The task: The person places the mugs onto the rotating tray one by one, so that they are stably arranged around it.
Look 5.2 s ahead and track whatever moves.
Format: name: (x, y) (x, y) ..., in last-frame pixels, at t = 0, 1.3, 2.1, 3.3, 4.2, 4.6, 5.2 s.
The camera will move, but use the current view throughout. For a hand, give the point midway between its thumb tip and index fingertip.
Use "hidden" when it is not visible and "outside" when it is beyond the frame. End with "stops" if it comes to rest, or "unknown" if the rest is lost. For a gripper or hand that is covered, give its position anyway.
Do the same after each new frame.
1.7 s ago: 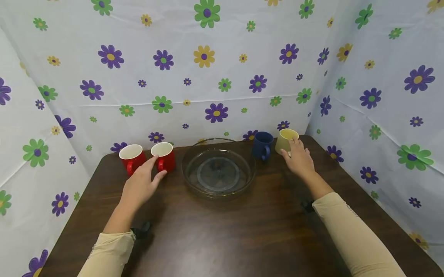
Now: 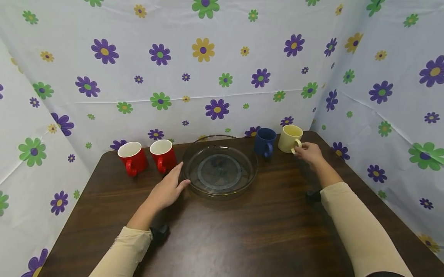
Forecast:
yellow mug: (290, 138) (290, 139) (290, 139) (292, 140) (296, 138) (296, 136) (297, 133)

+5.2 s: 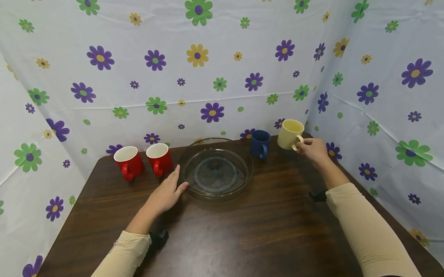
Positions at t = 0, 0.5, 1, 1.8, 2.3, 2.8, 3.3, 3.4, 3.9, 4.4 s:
yellow mug: (290, 134) (288, 132) (288, 130) (282, 127) (276, 127) (268, 126) (262, 127) (262, 127) (257, 129) (250, 130)
right hand: (299, 144) (298, 141) (298, 139) (294, 136) (288, 135) (281, 134) (276, 135) (275, 135) (271, 136) (264, 136)

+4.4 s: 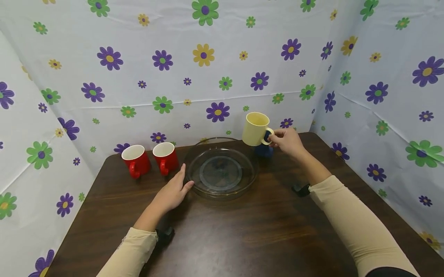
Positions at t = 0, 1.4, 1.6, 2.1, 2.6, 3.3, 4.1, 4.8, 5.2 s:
yellow mug: (255, 129) (235, 134) (231, 136) (227, 139) (222, 144) (218, 148) stops
right hand: (269, 136) (251, 138) (247, 139) (241, 142) (237, 146) (232, 149) stops

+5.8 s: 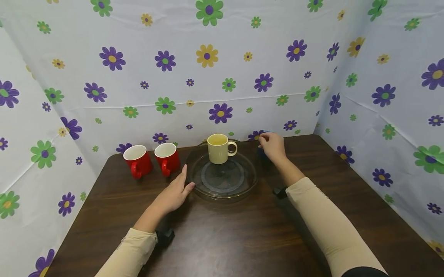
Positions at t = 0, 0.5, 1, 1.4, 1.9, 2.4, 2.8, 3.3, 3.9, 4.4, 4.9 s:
dark blue mug: (266, 147) (266, 147) (268, 146) (268, 145) (268, 145) (268, 140) (267, 138) (266, 135) (261, 134) (254, 137) (251, 140)
right hand: (259, 137) (275, 144) (272, 151) (272, 152) (274, 151) (273, 147) (274, 144) (272, 143) (267, 141) (262, 144) (258, 146)

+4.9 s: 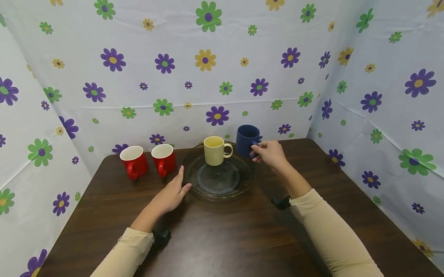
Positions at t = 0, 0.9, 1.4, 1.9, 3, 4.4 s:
dark blue mug: (247, 141) (240, 146) (237, 150) (234, 155) (232, 160) (231, 159)
right hand: (253, 148) (245, 153) (242, 156) (238, 162) (235, 172) (249, 161)

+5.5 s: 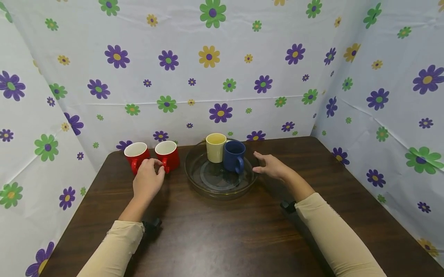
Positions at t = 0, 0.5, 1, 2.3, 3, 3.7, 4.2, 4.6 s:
red mug with white interior: (168, 155) (168, 155) (168, 154) (165, 155) (167, 151) (171, 145) (180, 148) (189, 153)
left hand: (161, 168) (165, 166) (166, 164) (157, 164) (160, 164) (159, 159) (167, 161) (173, 165)

